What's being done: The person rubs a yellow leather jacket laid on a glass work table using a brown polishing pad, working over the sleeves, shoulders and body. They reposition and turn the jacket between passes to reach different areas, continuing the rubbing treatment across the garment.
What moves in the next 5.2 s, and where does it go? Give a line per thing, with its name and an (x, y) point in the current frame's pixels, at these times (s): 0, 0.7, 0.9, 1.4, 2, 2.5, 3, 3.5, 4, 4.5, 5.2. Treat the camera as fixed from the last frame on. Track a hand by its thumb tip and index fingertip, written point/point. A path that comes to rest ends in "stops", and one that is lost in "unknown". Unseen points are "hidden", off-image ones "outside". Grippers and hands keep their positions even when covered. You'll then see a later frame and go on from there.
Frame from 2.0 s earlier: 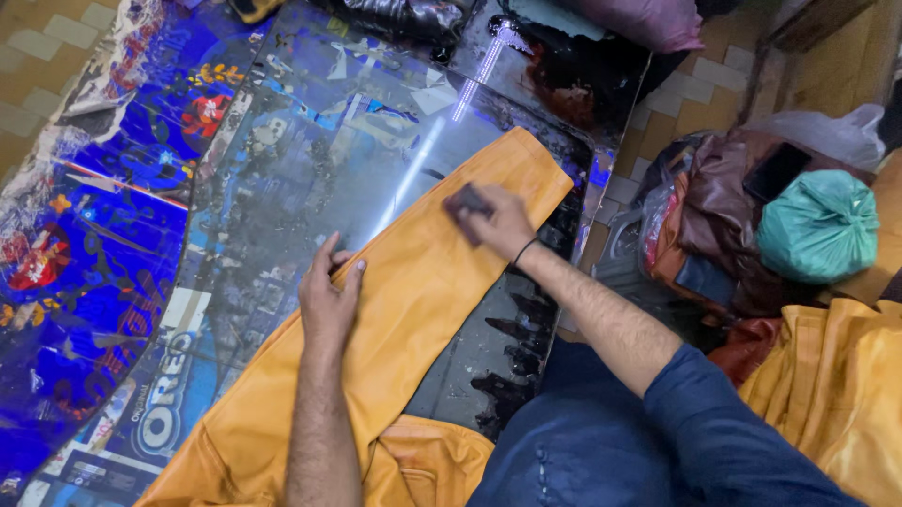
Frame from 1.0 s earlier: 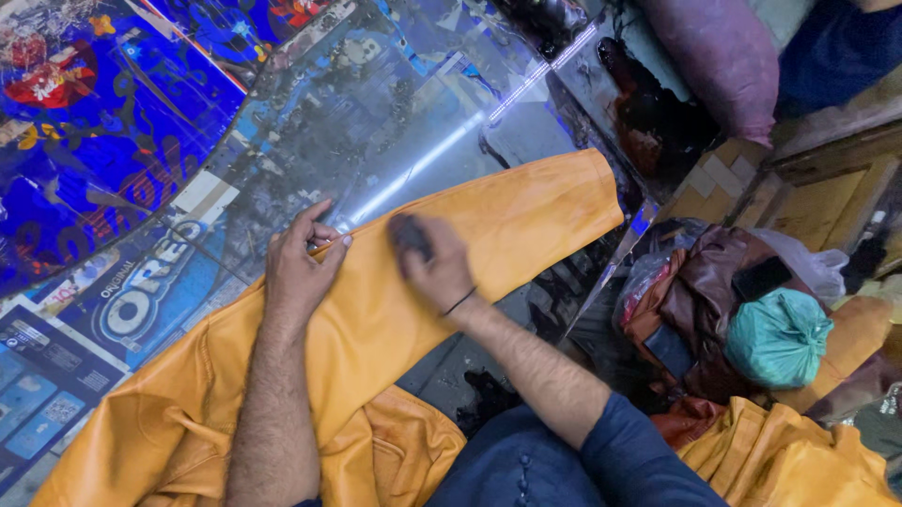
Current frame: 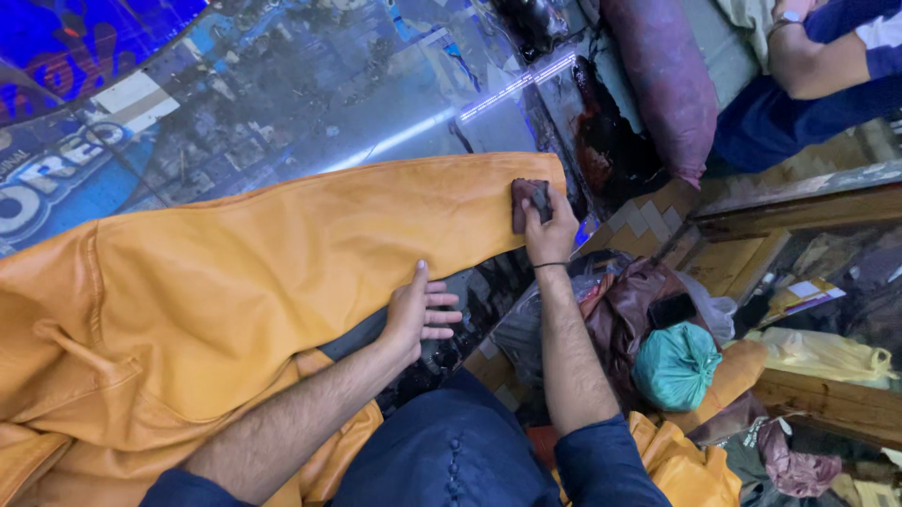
yellow leather jacket: (211, 310) (196, 332) (196, 332) (196, 332) (163, 361) (140, 360) (131, 368) (136, 368) (134, 367) (163, 363) (165, 375)
brown polishing pad: (530, 203) (548, 215) (518, 216) (466, 227) (481, 209) (497, 202) (426, 212) (342, 236) (330, 236) (502, 200) (443, 231)
left hand: (420, 269)/(444, 289) (390, 313)/(404, 324) (345, 305)/(363, 314) (385, 330)/(388, 365) (302, 274)/(280, 303) (281, 280)/(246, 296) (255, 283)/(241, 316) (259, 285)/(244, 316) (261, 285)/(245, 317) (316, 312)/(248, 273) (295, 314)/(284, 278)
right hand: (516, 208)/(533, 193) (538, 219)/(554, 203) (524, 214)/(537, 194) (472, 234)/(475, 212) (477, 210)/(481, 193) (501, 196)/(503, 180) (425, 225)/(421, 202) (379, 246)/(359, 216) (363, 241)/(348, 209) (483, 215)/(485, 193) (440, 262)/(425, 234)

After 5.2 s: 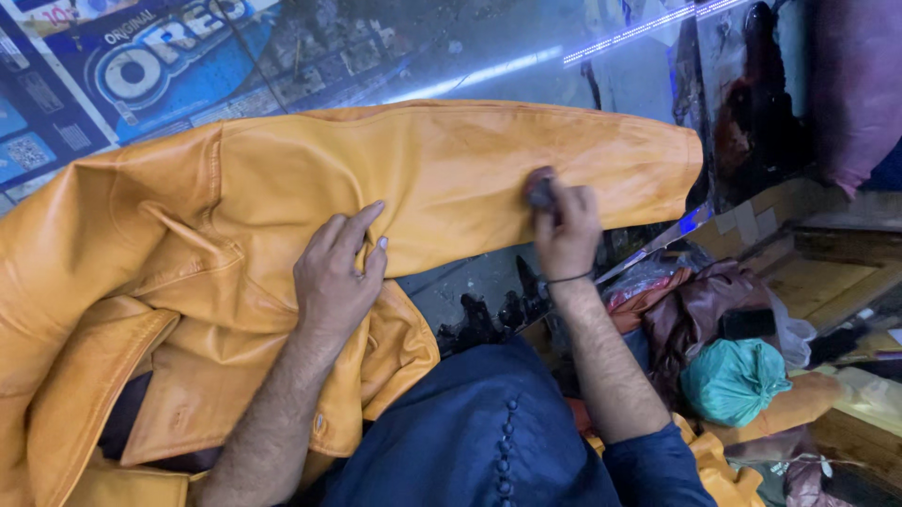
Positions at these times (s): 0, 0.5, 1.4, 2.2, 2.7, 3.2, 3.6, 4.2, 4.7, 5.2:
yellow leather jacket: (247, 268) (238, 261) (208, 267) (215, 268) (210, 270) (207, 271) (204, 274) (218, 263) (222, 261) (228, 258)
brown polishing pad: (541, 190) (421, 180) (353, 143) (449, 129) (431, 181) (383, 244) (465, 208) (388, 215) (430, 123) (603, 147)
left hand: (380, 243)/(377, 205) (381, 238)/(363, 196) (357, 181)/(313, 133) (348, 215)/(320, 167) (366, 230)/(307, 180) (335, 225)/(293, 201) (354, 237)/(334, 256) (359, 236)/(360, 260) (359, 239)/(359, 268) (354, 240)/(359, 268)
right hand: (528, 223)/(522, 190) (450, 190)/(439, 158) (386, 159)/(384, 125) (467, 147)/(467, 115) (441, 196)/(424, 175) (414, 232)/(382, 229) (492, 205)/(460, 197) (419, 196)/(387, 196) (445, 135)/(431, 114) (608, 155)/(612, 137)

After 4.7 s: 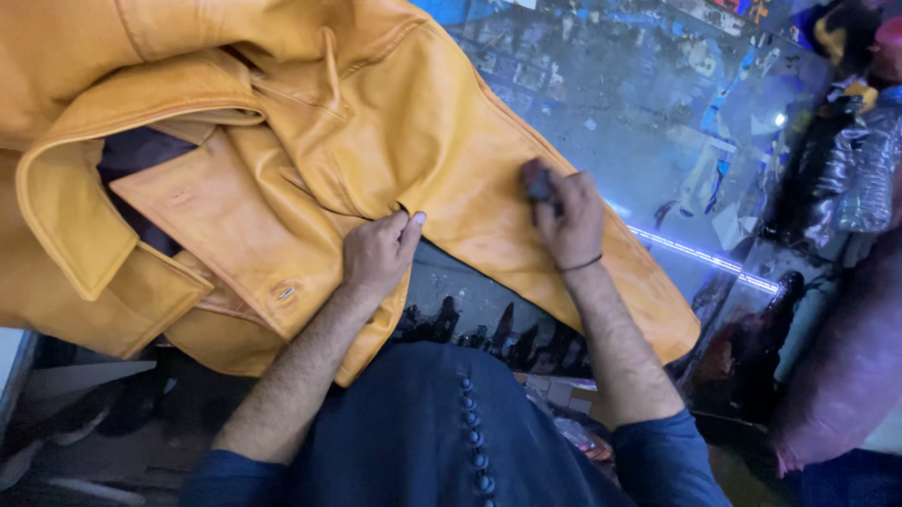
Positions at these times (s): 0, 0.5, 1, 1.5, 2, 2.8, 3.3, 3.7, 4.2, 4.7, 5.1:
yellow leather jacket: (317, 148) (325, 149) (324, 119) (228, 121) (284, 104) (279, 150) (252, 150) (241, 142) (250, 145) (255, 140) (234, 133)
brown polishing pad: (537, 182) (637, 300) (677, 360) (631, 342) (661, 368) (612, 280) (544, 224) (536, 199) (576, 219) (482, 169) (442, 132)
left hand: (421, 216)/(400, 237) (417, 214)/(400, 237) (337, 161)/(309, 151) (352, 97)/(304, 76) (309, 163)/(326, 116) (412, 205)/(430, 117) (369, 159)/(364, 115) (349, 133)/(357, 97) (356, 157)/(361, 114) (381, 146)/(379, 99) (361, 128)/(361, 99)
right hand: (538, 199)/(544, 176) (636, 310)/(649, 298) (683, 361)/(694, 355) (636, 341)/(647, 331) (666, 365)/(679, 356) (630, 284)/(641, 268) (545, 222)/(562, 214) (531, 187)/(545, 185) (574, 213)/(595, 208) (485, 177)/(504, 159) (446, 145)/(465, 127)

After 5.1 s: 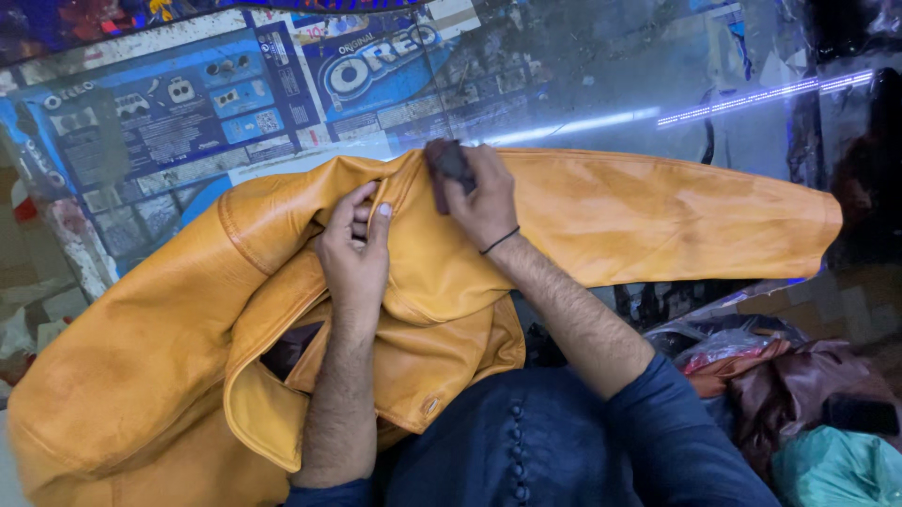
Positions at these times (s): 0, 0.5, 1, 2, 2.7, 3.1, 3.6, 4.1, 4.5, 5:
yellow leather jacket: (303, 275) (302, 281) (295, 273) (295, 271) (295, 281) (296, 282) (357, 303) (347, 307) stops
brown polishing pad: (448, 169) (513, 203) (431, 194) (491, 206) (479, 214) (472, 227) (466, 214) (394, 243) (425, 186) (392, 280)
left hand: (386, 209)/(373, 187) (384, 210)/(368, 189) (372, 212)/(347, 191) (370, 238)/(357, 222) (390, 197)/(356, 193) (383, 195)/(356, 196) (359, 181)/(353, 190) (353, 192)/(360, 199) stops
right hand: (457, 176)/(464, 152) (513, 202)/(527, 183) (436, 212)/(429, 181) (496, 203)/(490, 183) (479, 211)/(474, 196) (474, 228)/(468, 208) (458, 221)/(460, 195) (410, 250)/(402, 226) (419, 200)/(421, 190) (410, 282)/(393, 265)

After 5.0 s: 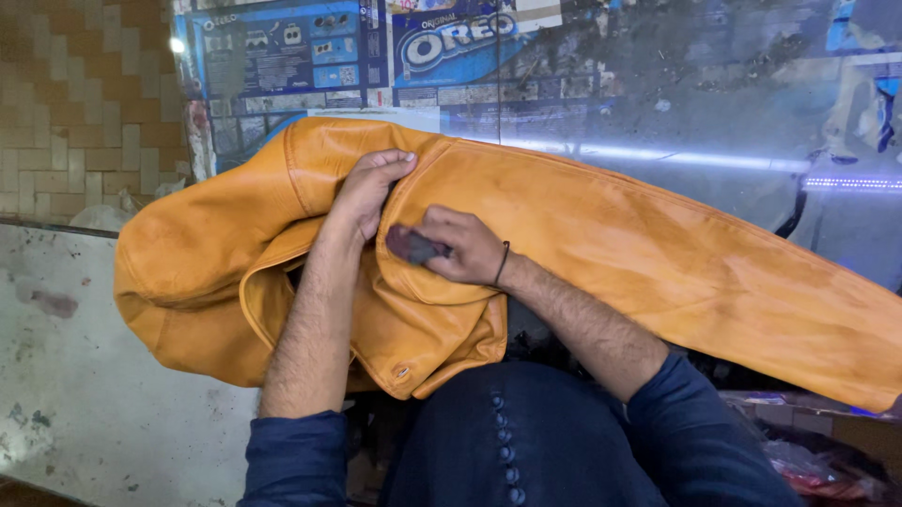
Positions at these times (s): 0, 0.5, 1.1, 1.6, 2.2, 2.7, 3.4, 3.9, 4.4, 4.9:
yellow leather jacket: (378, 253) (396, 246) (391, 241) (381, 235) (366, 243) (364, 245) (366, 244) (365, 243) (378, 243) (381, 243)
brown polishing pad: (413, 245) (459, 221) (432, 193) (471, 208) (438, 248) (488, 219) (443, 244) (436, 249) (548, 197) (578, 206)
left hand: (414, 156)/(421, 162) (398, 203)/(391, 210) (388, 190)/(398, 195) (378, 248)/(382, 250) (405, 251)/(410, 252) (421, 245)/(410, 242) (415, 251)/(421, 250) (406, 255)/(410, 255) (477, 312)/(442, 274) (474, 287)/(424, 250)
right hand: (429, 252)/(418, 232) (460, 232)/(462, 208) (442, 219)/(431, 193) (479, 219)/(469, 197) (472, 248)/(434, 233) (501, 200)/(481, 201) (470, 245)/(439, 233) (464, 255)/(427, 247) (549, 203)/(544, 178) (575, 204)/(573, 182)

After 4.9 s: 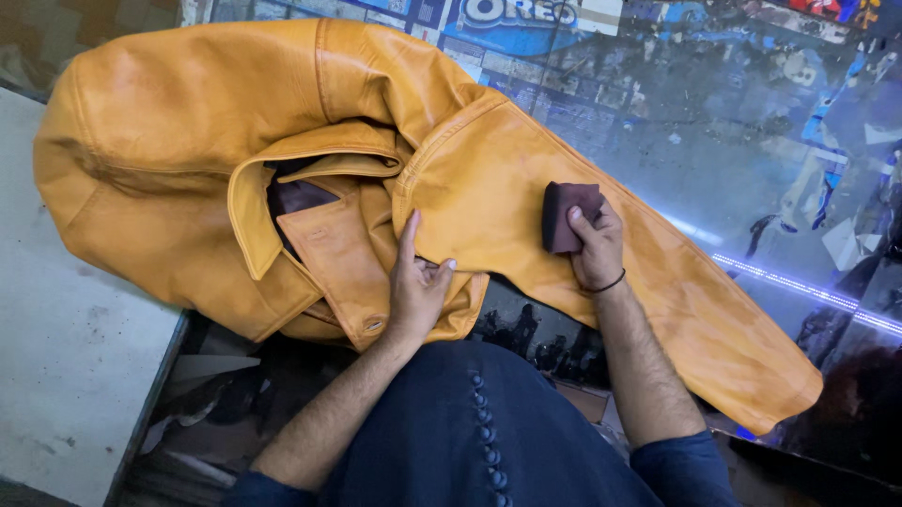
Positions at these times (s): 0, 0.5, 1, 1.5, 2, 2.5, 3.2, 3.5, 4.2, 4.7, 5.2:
yellow leather jacket: (381, 190) (379, 193) (380, 188) (360, 181) (361, 164) (364, 155) (363, 156) (368, 159) (378, 173) (372, 176) (380, 172)
brown polishing pad: (571, 215) (469, 192) (496, 232) (510, 165) (445, 198) (598, 199) (511, 213) (510, 265) (607, 262) (539, 239) (546, 207)
left hand: (454, 265)/(416, 214) (455, 271)/(405, 215) (454, 283)/(415, 219) (415, 185)/(418, 148) (409, 184)/(420, 161) (411, 174)/(418, 147) (414, 190)/(433, 159) (435, 221)/(448, 206) (493, 273)/(510, 257) (573, 180)/(574, 174) (597, 167)/(608, 153)
right hand: (570, 212)/(572, 192) (481, 208)/(472, 179) (515, 240)/(492, 221) (514, 189)/(502, 163) (487, 200)/(464, 171) (594, 221)/(604, 195) (538, 234)/(531, 209) (541, 274)/(526, 248) (600, 265)/(621, 257) (550, 243)/(570, 228) (561, 225)/(570, 204)

